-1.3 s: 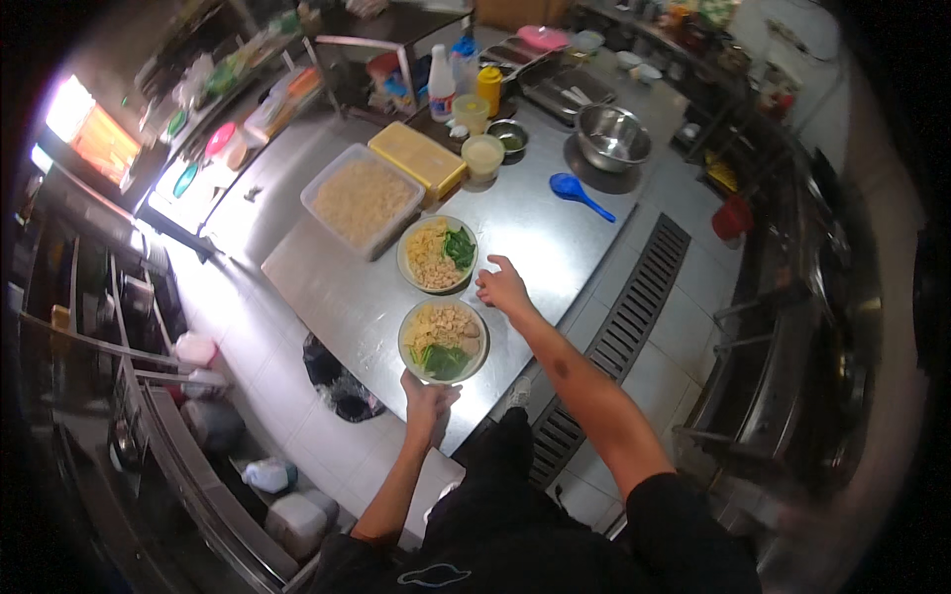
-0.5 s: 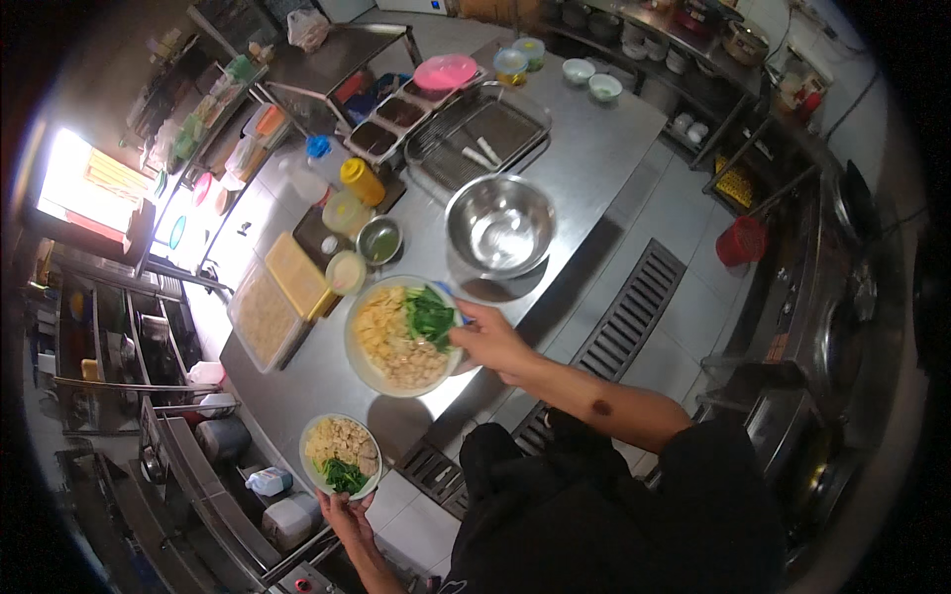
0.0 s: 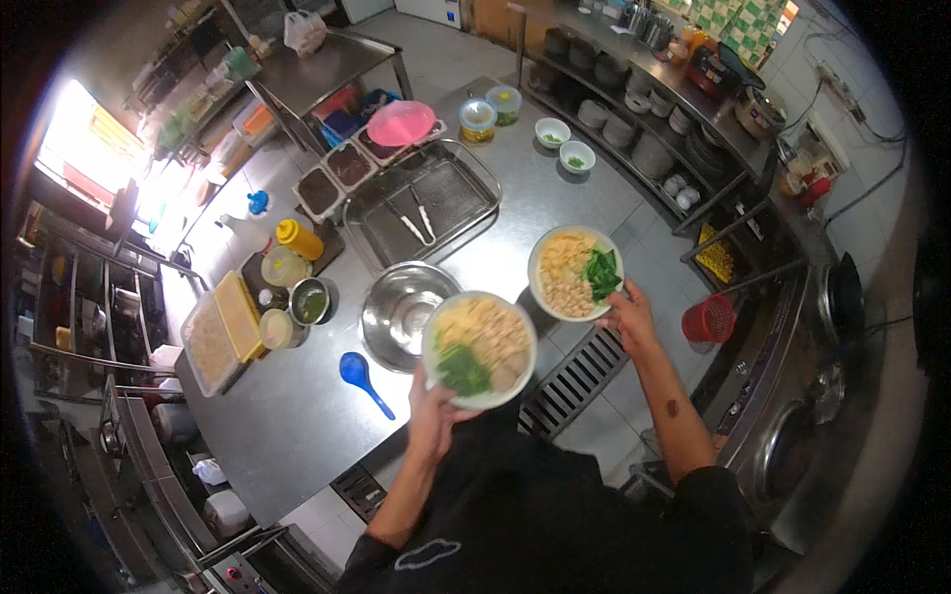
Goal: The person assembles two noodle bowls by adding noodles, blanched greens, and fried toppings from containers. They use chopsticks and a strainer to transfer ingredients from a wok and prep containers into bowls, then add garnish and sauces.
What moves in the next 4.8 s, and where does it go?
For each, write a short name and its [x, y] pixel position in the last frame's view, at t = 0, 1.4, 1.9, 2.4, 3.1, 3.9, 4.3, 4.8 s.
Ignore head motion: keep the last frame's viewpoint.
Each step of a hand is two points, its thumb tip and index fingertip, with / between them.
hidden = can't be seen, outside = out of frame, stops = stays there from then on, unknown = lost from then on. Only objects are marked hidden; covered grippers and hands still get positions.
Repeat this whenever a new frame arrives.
bowl of noodles with greens and meat: [478, 349] [520, 252] stops
bowl of noodles with greens and meat: [575, 273] [569, 198] stops
clear tub of chopped scallions: [502, 105] [496, 108] [503, 95] [507, 207] [478, 237] [484, 249] [491, 284] [481, 304]
clear round lid with blue rim: [504, 98] [498, 99] [507, 80] [514, 166] [465, 197] [463, 219] [469, 254] [458, 272]
left hand: [451, 392]/[436, 351] [508, 314]/[480, 324] [521, 253]/[488, 257] [466, 224]/[489, 203] [439, 245]/[463, 219] [445, 261]/[469, 234] [452, 312]/[470, 276] [445, 333]/[461, 295]
right hand: [605, 296]/[603, 273] [502, 122]/[489, 87] [507, 108]/[487, 75] [526, 212]/[476, 164] [497, 233]/[463, 223] [487, 229]/[474, 228] [509, 220]/[499, 219] [512, 253]/[501, 253]

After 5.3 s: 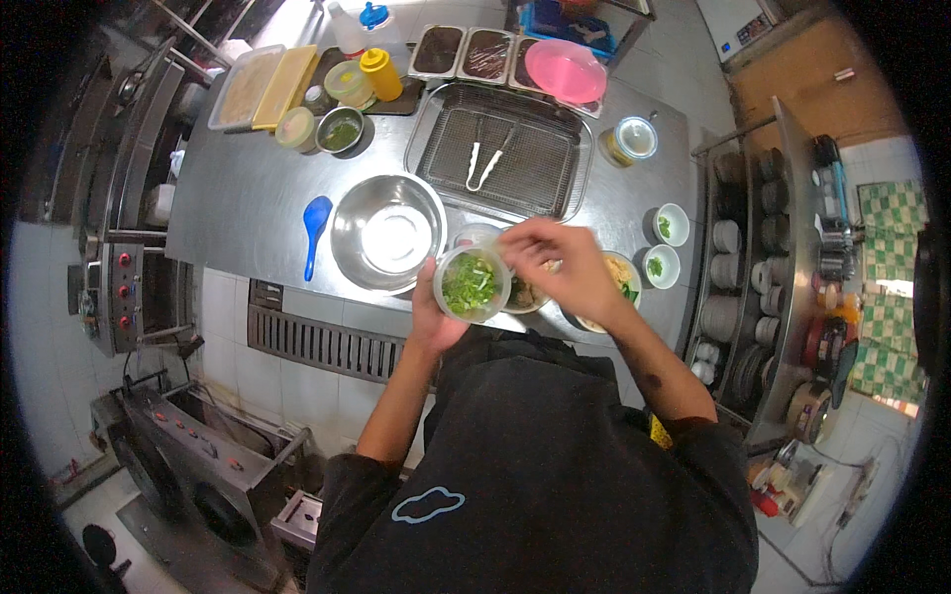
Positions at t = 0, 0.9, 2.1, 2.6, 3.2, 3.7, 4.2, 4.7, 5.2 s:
clear tub of chopped scallions: [471, 284] [512, 271] [513, 266] [509, 263] [494, 266] [453, 318] [454, 318] [455, 302] [471, 298]
clear round lid with blue rim: [478, 238] [529, 236] [529, 236] [524, 233] [511, 232] [473, 285] [471, 284] [470, 271] [495, 264]
left hand: [428, 258]/[470, 245] [481, 240]/[521, 239] [478, 240]/[519, 244] [472, 238]/[512, 241] [454, 241]/[497, 240] [420, 292]/[456, 291] [421, 294]/[455, 291] [417, 280]/[456, 277] [435, 265]/[480, 265]
right hand: [514, 259]/[508, 244] [515, 286]/[507, 271] [602, 300]/[603, 283] [614, 296]/[611, 286] [593, 273]/[594, 259] [467, 333]/[462, 325] [464, 330]/[461, 321] [526, 270]/[527, 266] [529, 271]/[532, 257]

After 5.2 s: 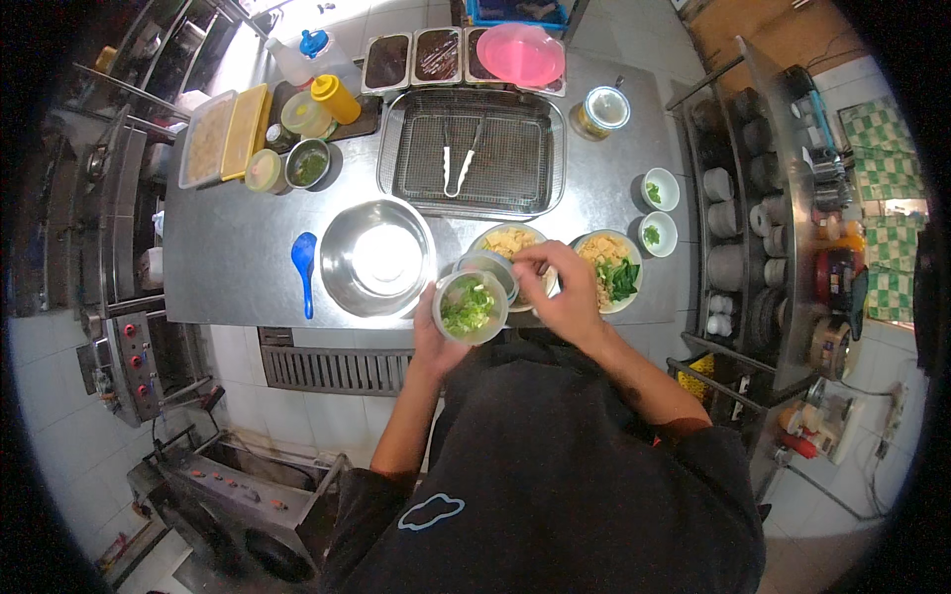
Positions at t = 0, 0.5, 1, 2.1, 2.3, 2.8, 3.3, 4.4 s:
clear tub of chopped scallions: [470, 306] [472, 318] [474, 322] [507, 301] [537, 273] [621, 197] [634, 126] hidden
clear round lid with blue rim: [487, 267] [484, 281] [474, 288] [558, 266] [599, 234] [640, 182] [643, 119] hidden
left hand: [427, 281]/[472, 271] [437, 302]/[472, 291] [432, 313]/[465, 297] [475, 272]/[521, 267] [501, 246]/[545, 244] [609, 218]/[586, 187] [532, 314]/[506, 306] [429, 521]/[430, 514]
right hand: [521, 271]/[521, 256] [479, 331]/[475, 321] [504, 307]/[500, 299] [567, 277]/[527, 231] [589, 281]/[569, 206] [627, 186]/[642, 144] [630, 136]/[641, 91] [369, 537]/[357, 534]

